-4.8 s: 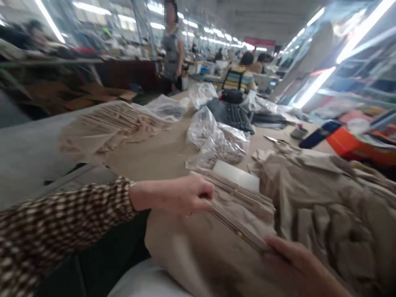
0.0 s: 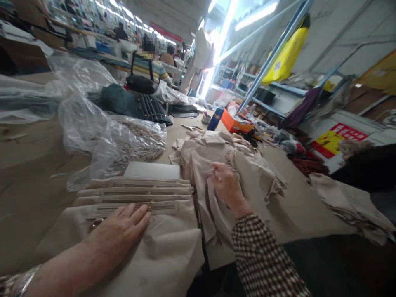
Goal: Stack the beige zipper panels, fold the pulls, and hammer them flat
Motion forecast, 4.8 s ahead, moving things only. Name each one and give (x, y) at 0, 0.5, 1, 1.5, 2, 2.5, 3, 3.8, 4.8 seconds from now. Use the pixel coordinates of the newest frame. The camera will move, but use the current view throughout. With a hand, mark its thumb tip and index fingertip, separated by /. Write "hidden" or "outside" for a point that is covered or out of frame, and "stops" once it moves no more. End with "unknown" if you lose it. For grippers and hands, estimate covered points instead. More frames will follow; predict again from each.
beige zipper panel: (244, 177) (238, 184) (222, 199) (188, 252) outside (140, 261) (139, 266) (153, 244) hidden
left hand: (131, 224)/(150, 216) (131, 221)/(151, 216) (225, 203)/(238, 195) (179, 219)/(184, 221) (112, 264)/(79, 292) (129, 214)/(117, 221) (128, 211)/(126, 213) (146, 239)/(155, 222) (135, 255)/(137, 266)

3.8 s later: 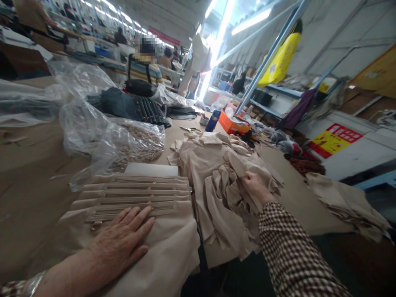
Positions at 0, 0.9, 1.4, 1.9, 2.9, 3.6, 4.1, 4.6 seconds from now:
beige zipper panel: (246, 175) hidden outside (110, 277) (139, 256) stops
beige zipper panel: hidden hidden hidden hidden (250, 173) (228, 167) hidden hidden
left hand: (145, 238)/(154, 222) (134, 248)/(136, 258) (126, 216)/(115, 223) (137, 235)/(149, 228) (142, 223)/(154, 214) (222, 198)/(222, 191) (202, 193)/(204, 198) (194, 171)/(196, 172)
right hand: (242, 177)/(242, 178) (194, 265)/(170, 235) (169, 213)/(176, 219) (164, 213)/(171, 215) (247, 188)/(245, 178) (243, 170)/(242, 172) (214, 185)/(203, 181) (219, 178)/(217, 182)

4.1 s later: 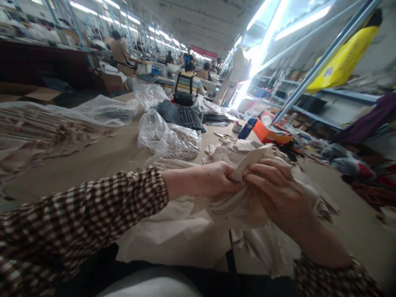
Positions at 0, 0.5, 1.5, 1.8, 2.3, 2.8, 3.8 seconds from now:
beige zipper panel: (241, 194) (219, 210) (175, 218) (176, 210) (182, 211) stops
left hand: (245, 189)/(246, 194) (242, 168)/(242, 170) (172, 194)/(165, 197) (173, 193)/(167, 193) (180, 212)/(186, 201) stops
right hand: (256, 184)/(246, 179) (262, 179)/(259, 183) (205, 202)/(207, 207) (205, 201)/(206, 205) (206, 201)/(208, 200) (207, 200)/(207, 196) (206, 199)/(206, 195)

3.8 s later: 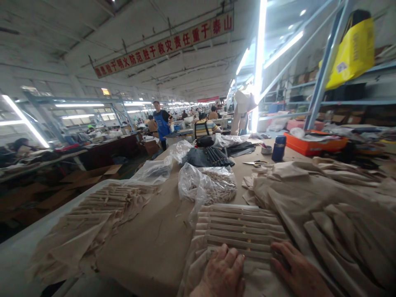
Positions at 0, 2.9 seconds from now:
beige zipper panel: (251, 276) outside
left hand: (247, 283)/(244, 257) (225, 264)/(219, 269)
right hand: (270, 256)/(268, 248) (269, 271)/(279, 282)

